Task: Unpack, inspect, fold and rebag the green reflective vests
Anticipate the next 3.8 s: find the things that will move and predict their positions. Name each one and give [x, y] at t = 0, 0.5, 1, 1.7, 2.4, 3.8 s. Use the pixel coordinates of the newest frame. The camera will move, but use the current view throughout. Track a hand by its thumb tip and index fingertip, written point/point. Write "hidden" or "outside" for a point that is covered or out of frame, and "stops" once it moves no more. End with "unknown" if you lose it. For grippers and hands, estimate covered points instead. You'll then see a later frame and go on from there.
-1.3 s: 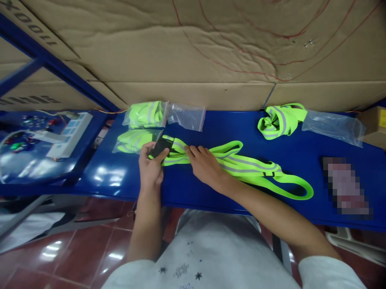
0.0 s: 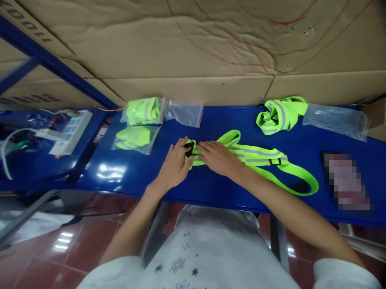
green reflective strap vest: [246, 158] [244, 159] [240, 164] [229, 162] [217, 159] [226, 167]
left hand: [191, 157]/[192, 150] [186, 151]/[184, 137] [192, 157]/[197, 142] [194, 152]/[198, 136] [209, 153]/[209, 142] [224, 161]/[220, 142]
right hand: [198, 157]/[196, 147] [195, 162]/[194, 146] [192, 163]/[201, 152] [205, 161]/[210, 153] [212, 167]/[218, 148] [227, 207]/[221, 185]

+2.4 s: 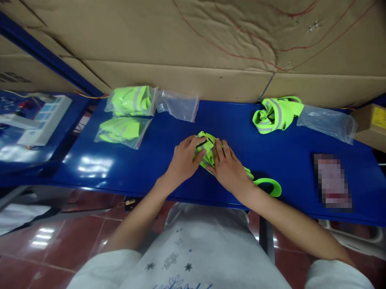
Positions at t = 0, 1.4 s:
green reflective strap vest: [211, 157] [220, 165]
left hand: [203, 150]/[204, 139] [219, 158]/[216, 139]
right hand: [206, 165]/[213, 145] [219, 205]/[214, 183]

